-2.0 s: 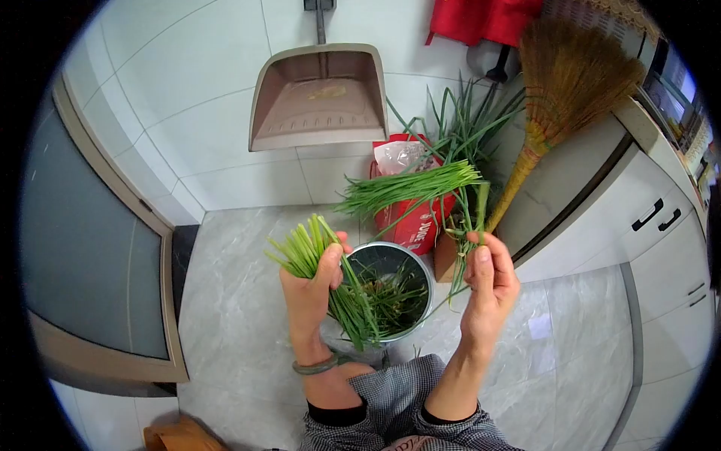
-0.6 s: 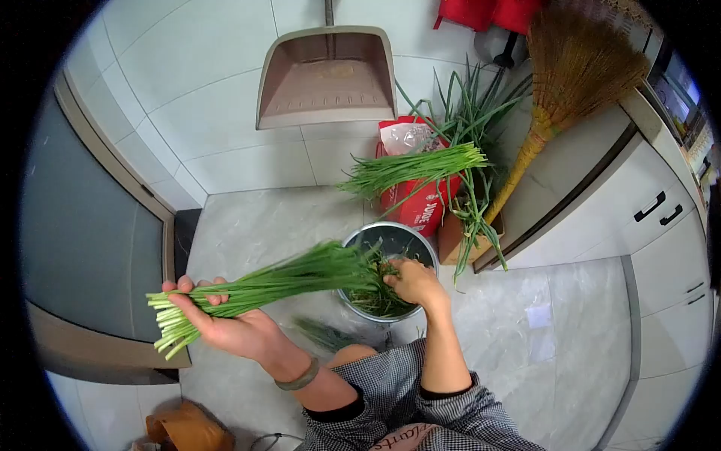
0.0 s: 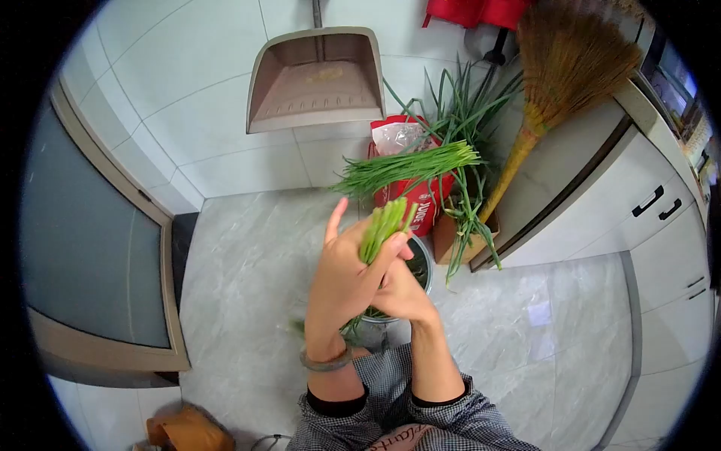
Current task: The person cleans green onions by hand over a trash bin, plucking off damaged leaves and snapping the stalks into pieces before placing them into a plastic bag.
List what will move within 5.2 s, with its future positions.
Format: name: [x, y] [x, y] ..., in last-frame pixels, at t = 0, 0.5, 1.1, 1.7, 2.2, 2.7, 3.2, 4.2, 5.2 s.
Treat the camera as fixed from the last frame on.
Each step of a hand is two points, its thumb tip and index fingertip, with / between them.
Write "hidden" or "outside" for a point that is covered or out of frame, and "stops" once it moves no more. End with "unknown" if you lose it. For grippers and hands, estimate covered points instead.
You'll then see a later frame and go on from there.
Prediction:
bunch of green onions: [376, 242] [432, 244] [473, 243] [473, 249] [465, 249] [459, 248] [460, 242] [465, 252] [462, 240]
left hand: [401, 238]/[402, 233] [352, 262]/[355, 258] [438, 259]/[439, 246] [441, 262]/[442, 249] [417, 255]/[427, 248] [419, 257]/[426, 247] [424, 258]/[430, 243] [377, 225]/[377, 211] [449, 222]/[451, 216]
right hand: [349, 291]/[348, 250] [496, 217]/[490, 207] [508, 232]/[504, 216] [510, 236]/[506, 225] [503, 237]/[497, 227] [491, 231]/[483, 223] [465, 226]/[454, 220] [491, 224]/[485, 226] [443, 233]/[433, 228]

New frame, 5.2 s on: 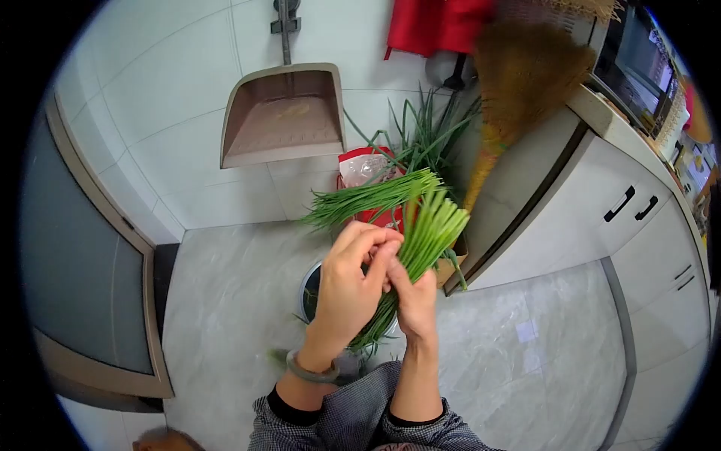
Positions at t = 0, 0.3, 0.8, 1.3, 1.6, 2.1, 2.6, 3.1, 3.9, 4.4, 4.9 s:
bunch of green onions: [412, 262] [400, 289] [415, 302] [413, 305] [425, 308] [429, 308] [426, 302] [427, 298] [422, 302] [422, 296] [421, 295]
left hand: [393, 245]/[396, 240] [316, 256]/[325, 252] [334, 298]/[344, 291] [336, 289]/[345, 295] [322, 285]/[333, 272] [340, 321]/[352, 311] [325, 307]/[341, 299] [336, 289]/[342, 286] [350, 292]/[356, 287] [320, 288]/[323, 283] [316, 297]/[326, 292]
right hand: [393, 256]/[385, 252] [459, 251]/[448, 249] [498, 258]/[489, 260] [494, 257]/[484, 259] [507, 262]/[499, 264] [512, 265]/[505, 266] [510, 262]/[502, 264] [507, 261]/[497, 261] [500, 261]/[488, 261] [504, 260]/[494, 260] [503, 260]/[494, 261]

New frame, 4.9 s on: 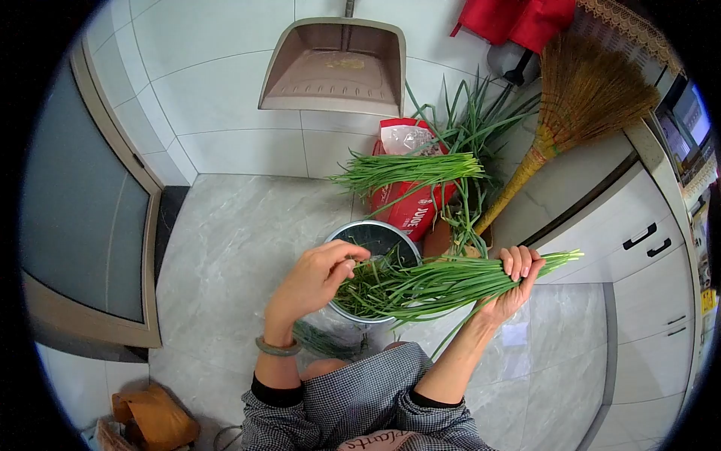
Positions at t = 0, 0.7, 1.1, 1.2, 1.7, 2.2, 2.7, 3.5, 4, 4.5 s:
left hand: [353, 265]/[364, 261] [376, 290]/[376, 280] [366, 278]/[373, 273] [362, 277]/[371, 273] [372, 278]/[378, 274] [375, 270]/[380, 266] [401, 293]/[401, 281] [360, 252]/[353, 260] [404, 298]/[406, 291] [365, 266]/[363, 262]

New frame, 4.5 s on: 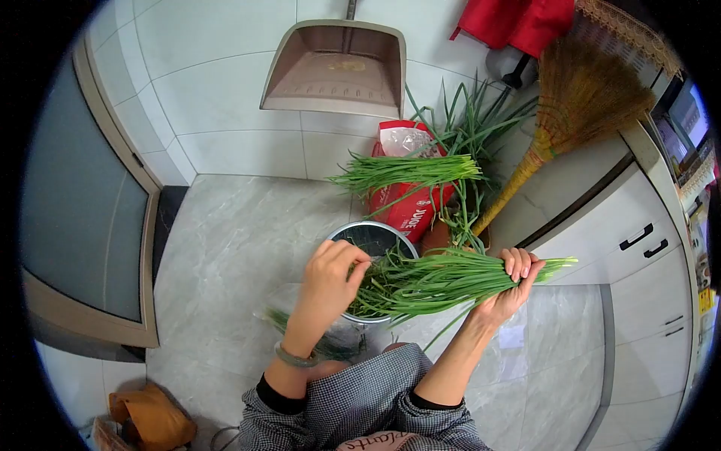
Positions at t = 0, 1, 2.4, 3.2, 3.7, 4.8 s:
bunch of green onions: [462, 278] [468, 290] [476, 313] [479, 325] [479, 327] [474, 317]
left hand: [365, 265]/[363, 261] [386, 295]/[386, 287] [383, 302]/[386, 291] [385, 289]/[385, 280] [378, 281]/[373, 281] [369, 270]/[364, 268]
right hand: [546, 264]/[537, 264] [539, 261]/[533, 265] [563, 283]/[554, 287] [568, 299]/[558, 298] [568, 300]/[558, 299] [561, 286]/[549, 287]

